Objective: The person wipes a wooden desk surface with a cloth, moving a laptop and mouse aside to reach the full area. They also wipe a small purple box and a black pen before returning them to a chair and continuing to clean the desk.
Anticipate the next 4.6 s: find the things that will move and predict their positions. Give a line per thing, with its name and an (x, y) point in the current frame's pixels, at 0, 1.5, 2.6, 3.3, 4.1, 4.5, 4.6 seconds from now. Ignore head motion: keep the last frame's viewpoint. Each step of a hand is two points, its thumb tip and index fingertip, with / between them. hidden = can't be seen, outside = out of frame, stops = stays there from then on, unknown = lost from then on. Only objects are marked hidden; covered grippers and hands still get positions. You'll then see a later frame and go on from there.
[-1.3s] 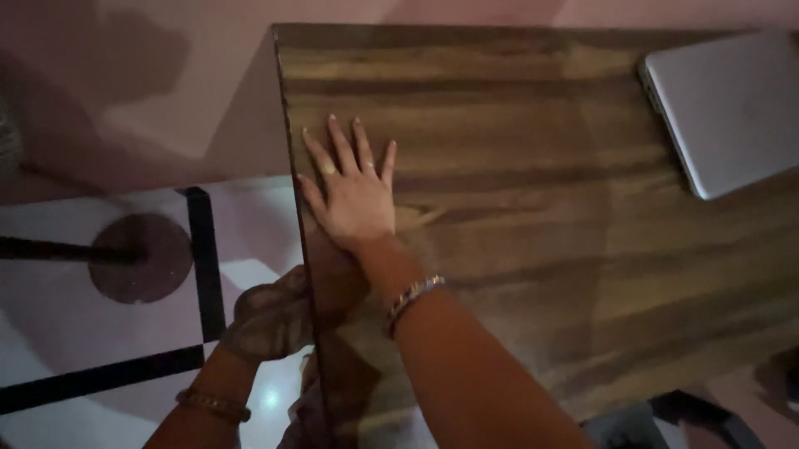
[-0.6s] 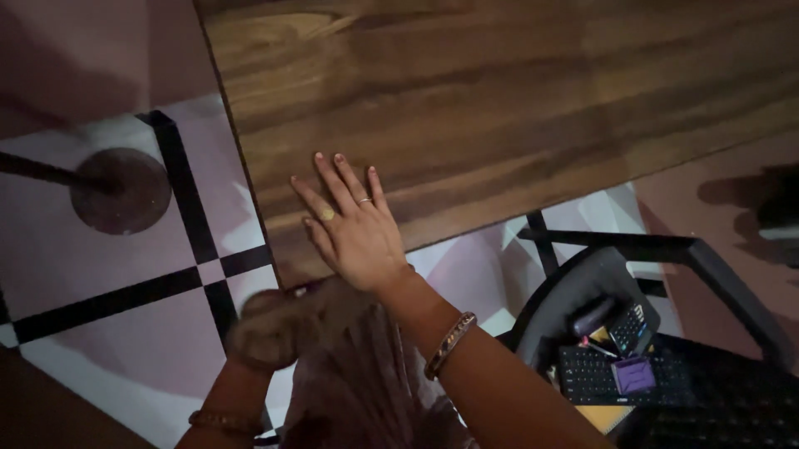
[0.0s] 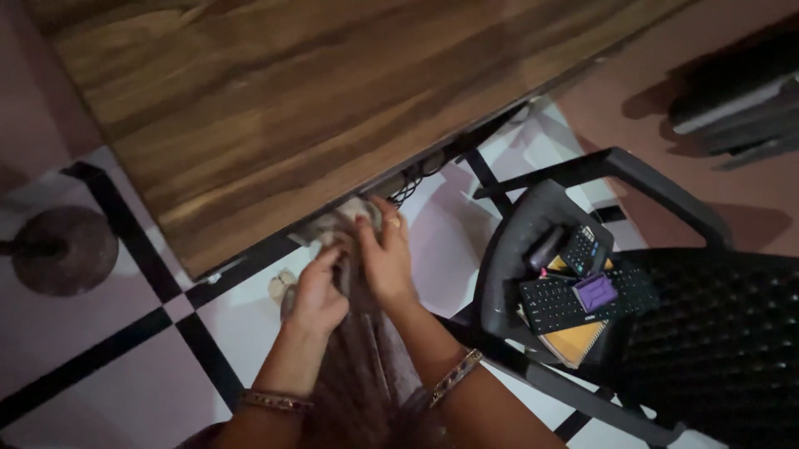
beige cleaning cloth: (337, 227) (377, 193) (317, 132) (220, 172) (184, 148) (217, 126) (202, 128)
left hand: (339, 245)/(353, 232) (308, 207)/(305, 195) (322, 152)/(293, 109) (288, 233)/(261, 169) (192, 182)/(211, 126) (234, 159)/(245, 115) (212, 164)/(234, 123)
right hand: (365, 219)/(375, 200) (394, 182)/(397, 184) (314, 168)/(335, 138) (283, 170)/(284, 159) (266, 164)/(256, 126) (267, 128)/(264, 104) (259, 110)/(261, 89)

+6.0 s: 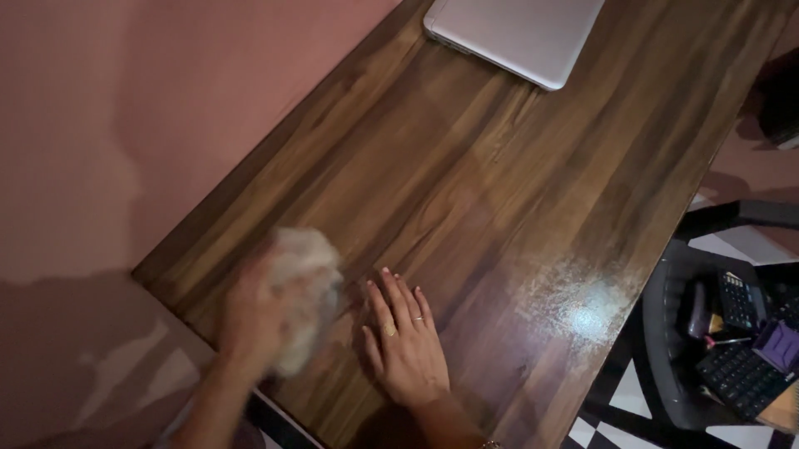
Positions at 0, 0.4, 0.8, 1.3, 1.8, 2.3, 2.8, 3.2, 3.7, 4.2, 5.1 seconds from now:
beige cleaning cloth: (302, 284) (326, 188) (307, 250) (413, 252) (447, 228) (495, 243) (548, 275) (589, 191) (426, 206) (360, 161) (359, 117)
left hand: (310, 288)/(302, 249) (348, 206)/(341, 174) (315, 275)/(328, 242) (391, 302)/(421, 262) (474, 250)/(462, 216) (445, 265)/(432, 239) (448, 262)/(436, 241) (449, 266)/(436, 241) (443, 269)/(423, 252) (371, 199)/(358, 202) (375, 206)/(359, 207)
right hand: (365, 329)/(373, 280) (371, 320)/(382, 274) (375, 308)/(395, 262) (403, 333)/(406, 289) (528, 282)/(532, 251) (506, 284)/(491, 250) (547, 326)/(547, 285) (589, 224)/(589, 188) (455, 224)/(431, 202) (387, 189)/(360, 171) (385, 125)/(364, 120)

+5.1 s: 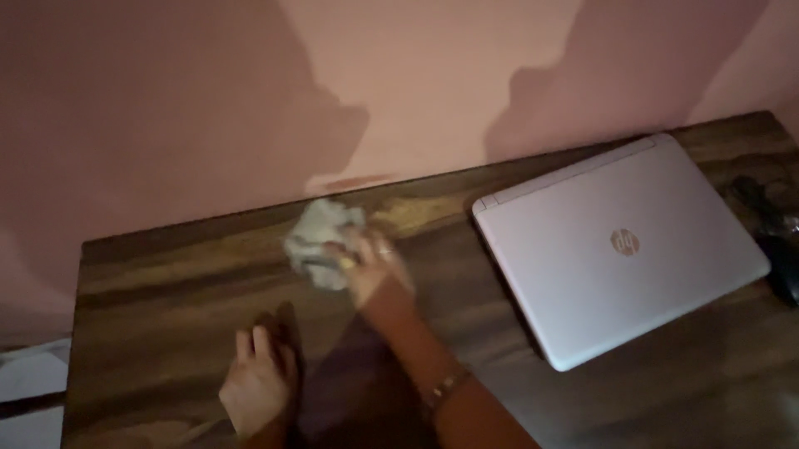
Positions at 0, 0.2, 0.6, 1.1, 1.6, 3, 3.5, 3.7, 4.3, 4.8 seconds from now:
beige cleaning cloth: (325, 242) (414, 255) (418, 372) outside outside outside outside outside outside outside
left hand: (280, 340)/(263, 332) (277, 338)/(258, 329) (270, 334)/(257, 326) (270, 348)/(255, 341) outside outside outside outside outside outside
right hand: (348, 263)/(327, 247) (418, 291)/(411, 261) (442, 427)/(425, 387) outside outside outside outside outside outside outside

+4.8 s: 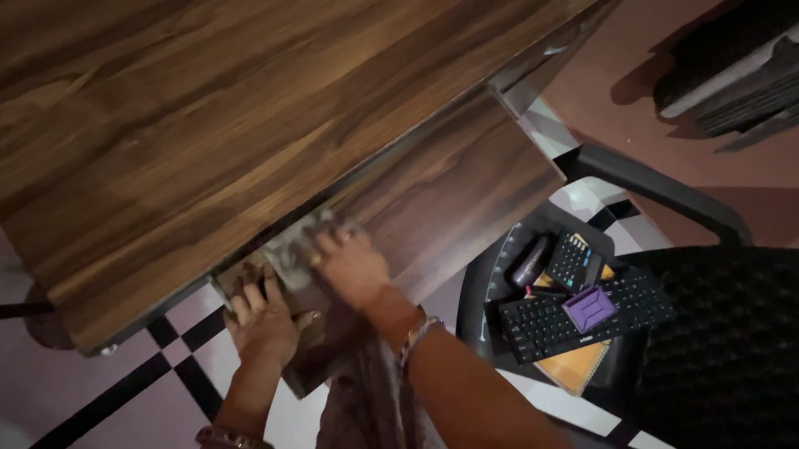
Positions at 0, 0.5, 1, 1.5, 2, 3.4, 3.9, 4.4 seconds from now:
beige cleaning cloth: (306, 247) (355, 246) (405, 174) (420, 205) (378, 251) (301, 387) (394, 361) (380, 327)
wooden sliding keyboard tray: (399, 231) (399, 231) (399, 231) (399, 231) (399, 231) (399, 231) (387, 256) (378, 226)
left hand: (316, 317)/(267, 267) (317, 340)/(268, 263) (322, 338)/(266, 266) (322, 336)/(263, 268) (324, 338)/(265, 261) (289, 352)/(280, 289) (342, 382)/(345, 336) (330, 301)/(318, 295)
right hand: (330, 266)/(297, 244) (338, 264)/(337, 240) (376, 189)/(379, 180) (412, 269)/(418, 227) (432, 284)/(413, 248) outside/(289, 425) (424, 363)/(413, 343) (407, 338)/(400, 314)

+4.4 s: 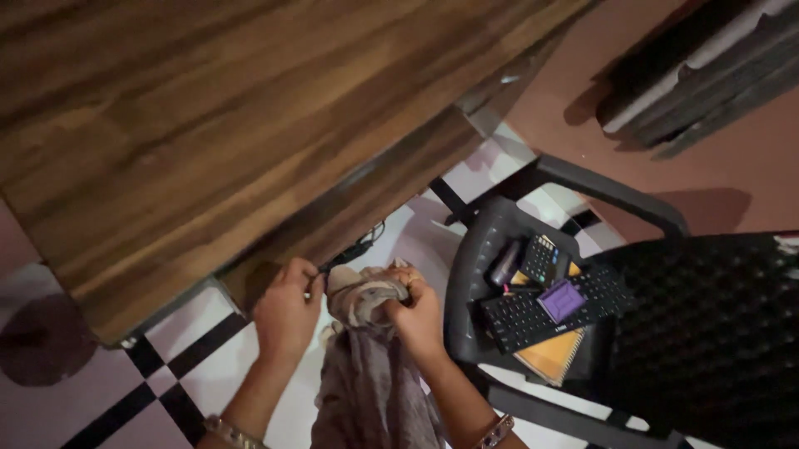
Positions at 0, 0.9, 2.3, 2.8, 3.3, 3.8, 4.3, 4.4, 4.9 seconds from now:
beige cleaning cloth: (366, 297) (226, 124) (215, 9) outside outside outside outside outside (374, 8)
left hand: (319, 279)/(308, 275) (235, 141)/(233, 90) (206, 9)/(210, 32) outside outside outside outside outside (344, 39)/outside
right hand: (390, 304)/(382, 284) (251, 94)/(257, 66) (289, 21)/outside (297, 61)/outside (296, 60)/outside (297, 57)/outside (294, 67)/outside (292, 61)/outside (361, 21)/outside

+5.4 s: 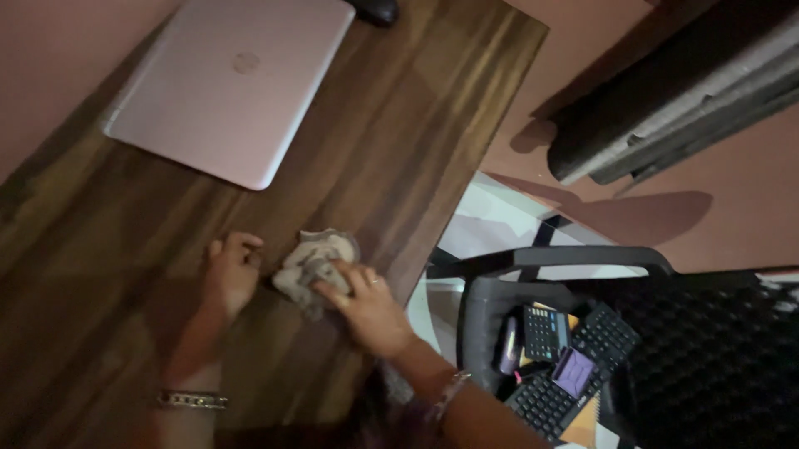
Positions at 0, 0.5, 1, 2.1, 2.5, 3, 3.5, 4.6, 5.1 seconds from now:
beige cleaning cloth: (315, 271) (362, 246) (443, 155) (361, 138) (434, 55) (437, 123) (531, 75) (441, 241) (386, 214)
left hand: (257, 258)/(255, 245) (269, 259)/(257, 247) (298, 249)/(277, 242) (373, 213)/(371, 206) (378, 196)/(379, 196) (415, 180)/(393, 157) (410, 177)/(392, 153) (408, 165)/(401, 159) (404, 209)/(382, 163)
right hand: (346, 312)/(316, 280) (361, 290)/(346, 257) (452, 188)/(441, 154) (388, 163)/(362, 156) (450, 79)/(435, 55) (459, 154)/(439, 130) (522, 101)/(546, 66) (433, 241)/(458, 223) (411, 189)/(383, 200)

